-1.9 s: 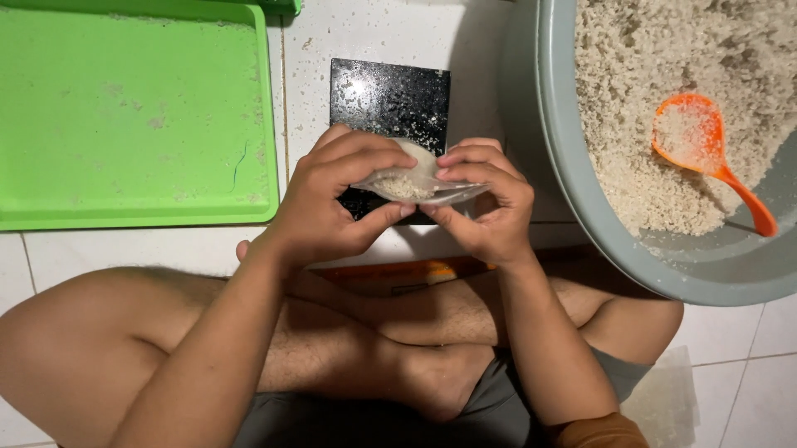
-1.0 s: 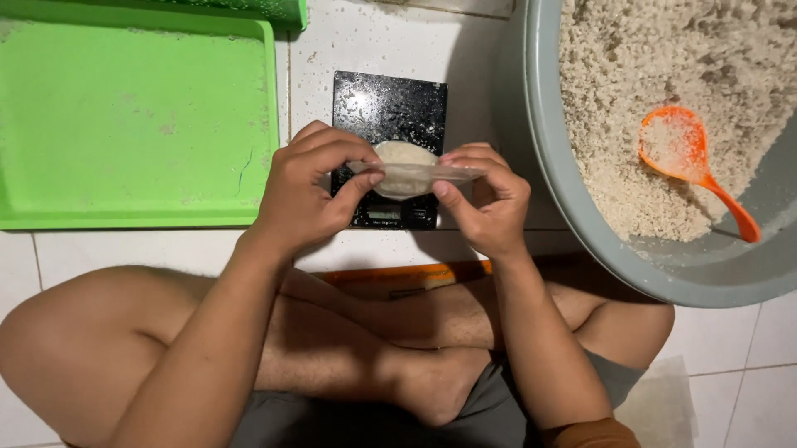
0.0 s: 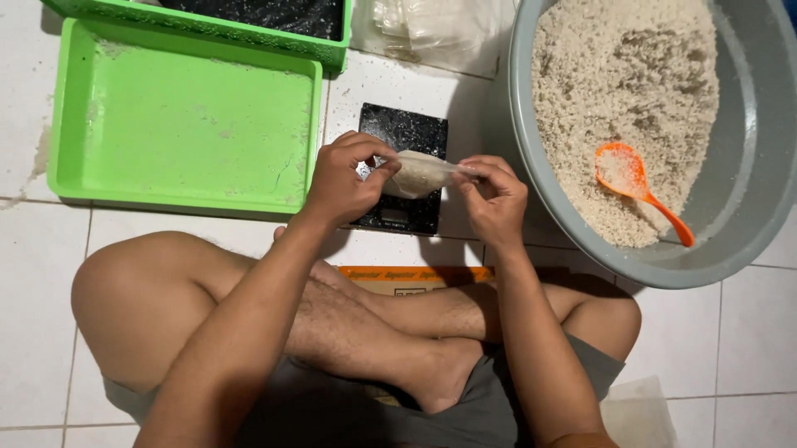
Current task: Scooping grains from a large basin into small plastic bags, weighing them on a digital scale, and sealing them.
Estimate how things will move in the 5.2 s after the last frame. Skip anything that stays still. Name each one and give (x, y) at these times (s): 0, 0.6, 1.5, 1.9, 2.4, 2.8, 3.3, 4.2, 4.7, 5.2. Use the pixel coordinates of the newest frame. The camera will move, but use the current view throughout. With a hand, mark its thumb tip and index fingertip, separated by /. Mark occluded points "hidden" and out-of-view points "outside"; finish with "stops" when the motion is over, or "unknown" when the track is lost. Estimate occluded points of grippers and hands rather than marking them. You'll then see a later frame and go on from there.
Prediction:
left hand: (394, 164)/(397, 158) (388, 158)/(392, 152) (408, 175)/(397, 125) (408, 182)/(401, 143) (415, 183)/(402, 126) (413, 183)/(399, 126) (412, 184)/(399, 133) (413, 186)/(402, 135) (414, 185)/(402, 146) (389, 186)/(388, 140)
right hand: (452, 175)/(458, 170) (457, 173)/(461, 167) (445, 179)/(452, 172) (431, 187)/(440, 179) (422, 187)/(432, 182) (436, 187)/(448, 178) (450, 192)/(460, 183) (434, 190)/(442, 186) (426, 192)/(435, 187) (424, 192)/(434, 187)

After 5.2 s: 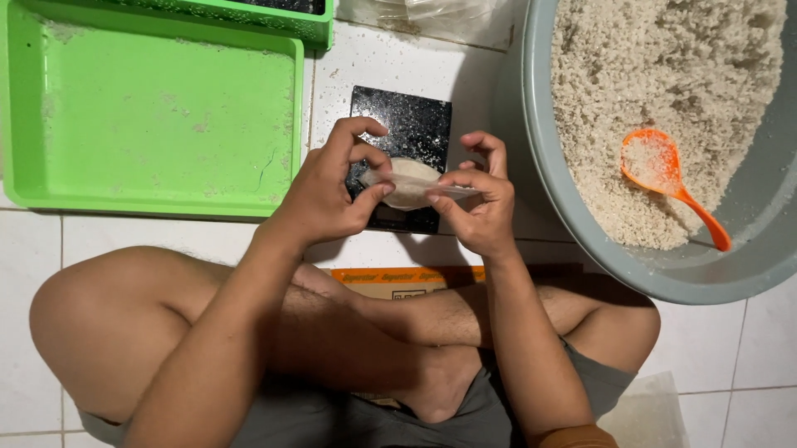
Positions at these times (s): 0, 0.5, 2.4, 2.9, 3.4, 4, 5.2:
small plastic bag of grains: (411, 184) (410, 186) outside outside outside stops
left hand: (383, 189)/(380, 136) (379, 184)/(389, 173) outside outside outside outside (387, 134)/(396, 115)

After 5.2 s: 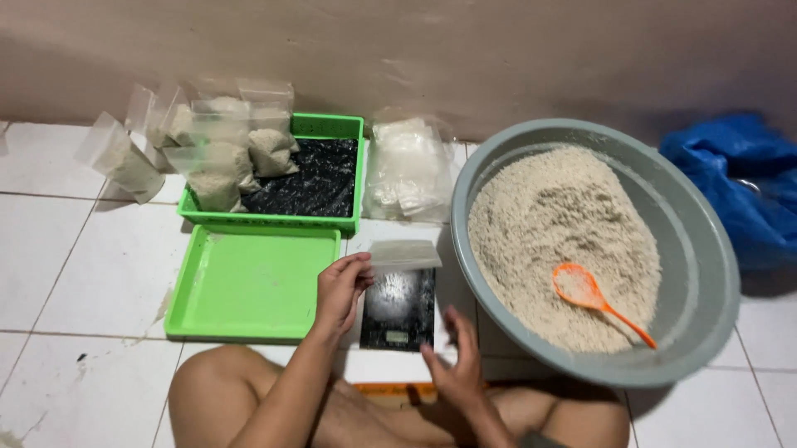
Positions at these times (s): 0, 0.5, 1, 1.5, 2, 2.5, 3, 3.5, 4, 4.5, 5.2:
small clear plastic bag: (403, 255) (390, 339) (418, 355) (546, 261) (578, 258) (579, 262) (553, 242) (547, 238) (546, 242) (544, 239) (538, 239)
orange plastic scoop: (592, 296) (592, 296) (592, 296) (578, 293) (659, 279) (603, 272) (619, 292) (569, 296) (635, 256) (574, 240) (567, 315)
left hand: (364, 266)/(369, 257) (410, 369)/(350, 309) (449, 368)/(395, 309) (543, 308)/(536, 221) (557, 298)/(577, 218) (566, 296)/(571, 210) (555, 286)/(530, 202) (558, 285)/(526, 201) (550, 280)/(519, 201) (547, 276)/(518, 203) (542, 280)/(509, 206)
right hand: (425, 350)/(448, 310) (427, 366)/(430, 316) (471, 415)/(439, 337) (599, 308)/(613, 300) (683, 316)/(677, 313) (625, 299)/(628, 302) (644, 324)/(642, 329) (591, 319)/(582, 323) (667, 301)/(658, 291) (603, 272)/(605, 277) (591, 337)/(599, 345)

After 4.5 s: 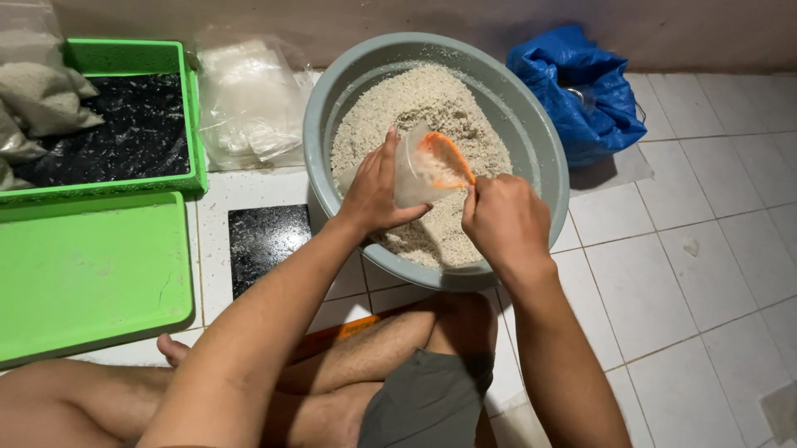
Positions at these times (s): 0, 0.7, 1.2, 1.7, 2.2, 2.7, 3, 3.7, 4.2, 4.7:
small clear plastic bag: (421, 168) (414, 168) (409, 166) stops
orange plastic scoop: (448, 164) (449, 241) (447, 240) (486, 162) (433, 153) (472, 205) (435, 225) (484, 168) (424, 157) (477, 193)
left hand: (428, 206)/(390, 130) (423, 210)/(381, 135) (426, 205)/(371, 128) (424, 205)/(371, 128) (421, 202)/(367, 131) stops
right hand: (477, 194)/(479, 199) (471, 257)/(478, 262) (471, 251)/(468, 256) (520, 203)/(516, 195) (464, 187)/(467, 186) (500, 223)/(502, 230) (456, 240)/(454, 247) (516, 207)/(513, 202) (458, 194)/(458, 190) (504, 216)/(505, 221)

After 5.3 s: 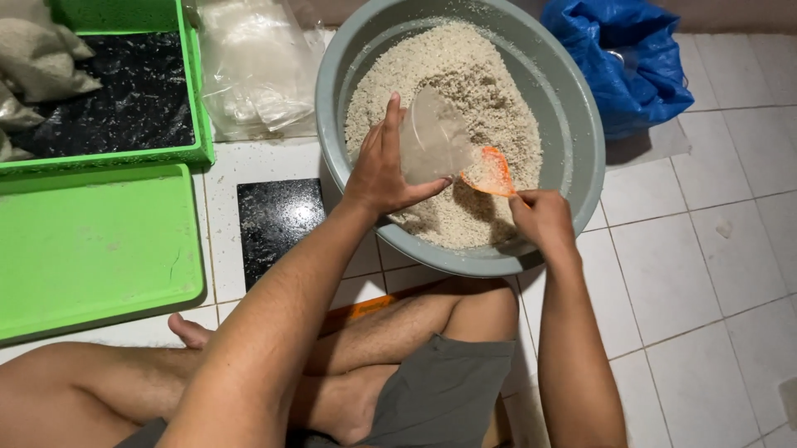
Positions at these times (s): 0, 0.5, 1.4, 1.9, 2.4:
orange plastic scoop: (491, 175) (490, 128) (491, 174) (476, 180) (516, 122)
right hand: (517, 202)/(511, 201) (524, 173)/(522, 161) (509, 202)/(506, 203) (503, 207)/(503, 200) (558, 171)/(562, 154)

